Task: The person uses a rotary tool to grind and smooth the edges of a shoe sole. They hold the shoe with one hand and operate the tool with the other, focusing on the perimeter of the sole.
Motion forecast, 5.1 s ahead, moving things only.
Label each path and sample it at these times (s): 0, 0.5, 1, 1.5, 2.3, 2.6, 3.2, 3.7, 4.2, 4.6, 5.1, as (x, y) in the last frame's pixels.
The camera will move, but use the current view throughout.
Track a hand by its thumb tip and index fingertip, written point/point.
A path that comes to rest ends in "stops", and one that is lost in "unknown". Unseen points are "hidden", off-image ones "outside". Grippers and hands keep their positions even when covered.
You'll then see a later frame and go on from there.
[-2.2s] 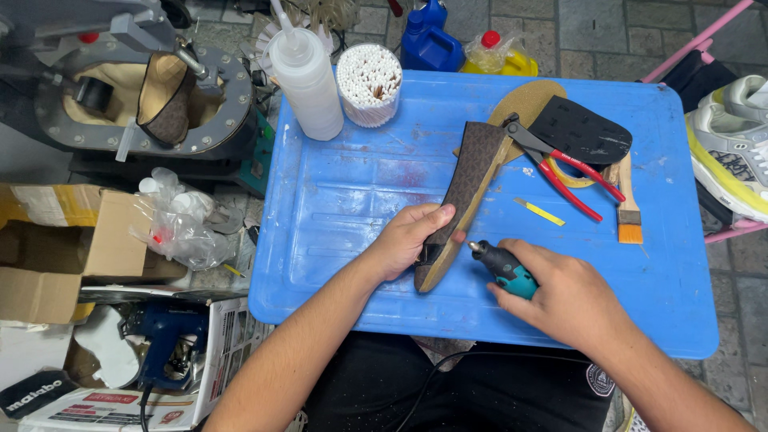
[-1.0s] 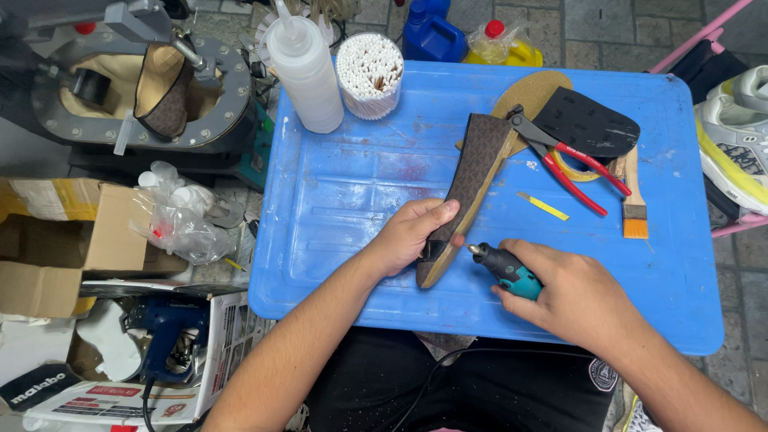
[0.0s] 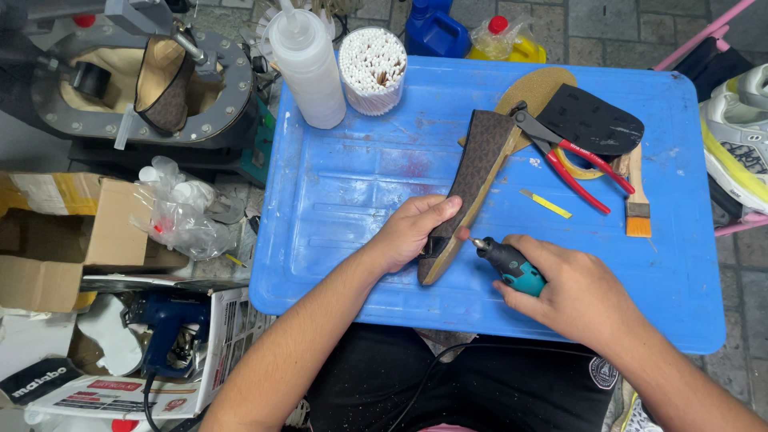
right hand: (496, 290)/(502, 243) (495, 291)/(501, 241) (501, 283)/(511, 236) (494, 296)/(501, 248) (500, 291)/(508, 246) (500, 294)/(505, 250) (496, 303)/(499, 250) (504, 286)/(517, 238) (497, 282)/(508, 235) stops

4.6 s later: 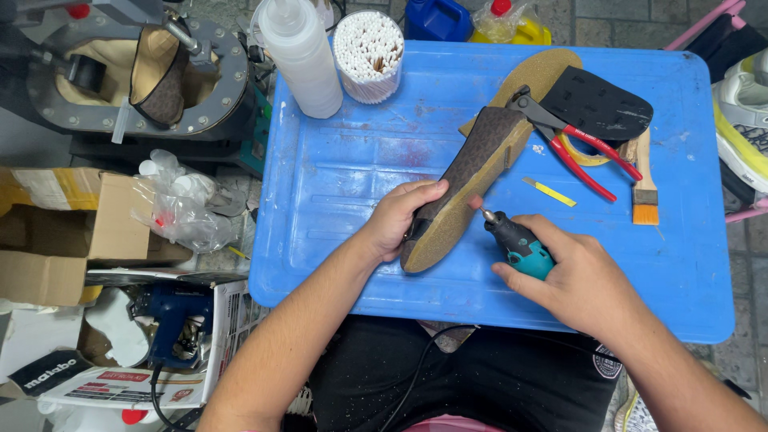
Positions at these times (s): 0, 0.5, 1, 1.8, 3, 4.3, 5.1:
brown patterned flat shoe: (467, 186) (470, 185) (471, 185) (470, 184) (489, 181) stops
teal and black rotary tool: (523, 250) (518, 250) (514, 251) (517, 267) (527, 288) (516, 299) (530, 281)
left hand: (446, 182)/(474, 197) (446, 185)/(470, 203) (446, 186)/(464, 206) (445, 184)/(468, 199) (476, 205)/(481, 216) (473, 205)/(480, 216) (473, 202)/(487, 207)
right hand: (493, 273)/(507, 223) (491, 273)/(506, 222) (486, 271)/(502, 222) (489, 288)/(500, 234) (512, 304)/(516, 254) (506, 320)/(505, 262) (507, 298)/(521, 252)

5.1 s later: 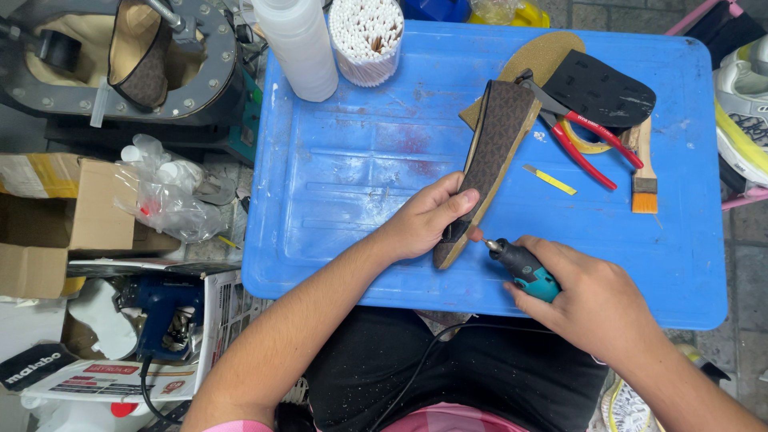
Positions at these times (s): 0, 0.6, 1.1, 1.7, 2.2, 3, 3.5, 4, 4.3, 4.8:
brown patterned flat shoe: (488, 169) (486, 167) (495, 166) (501, 162) (500, 163) (497, 163) (496, 161) (495, 161) (481, 151) (452, 172)
teal and black rotary tool: (529, 274) (530, 285) (581, 298) (563, 278) (552, 283) (561, 276) (542, 287) (544, 281) (573, 284) (608, 277)
left hand: (472, 193)/(487, 198) (466, 189)/(478, 199) (501, 186)/(511, 166) (518, 173)/(517, 164) (514, 171)/(515, 164) (509, 175)/(514, 165) (506, 173)/(507, 162) (506, 171)/(509, 164) (473, 139)/(457, 129) (424, 198)/(469, 94)
right hand: (507, 290)/(521, 244) (510, 301)/(515, 254) (550, 310)/(567, 258) (533, 293)/(551, 239) (524, 298)/(538, 245) (530, 290)/(550, 235) (516, 303)/(526, 250) (516, 294)/(533, 244) (540, 299)/(561, 248) (583, 283)/(576, 229)

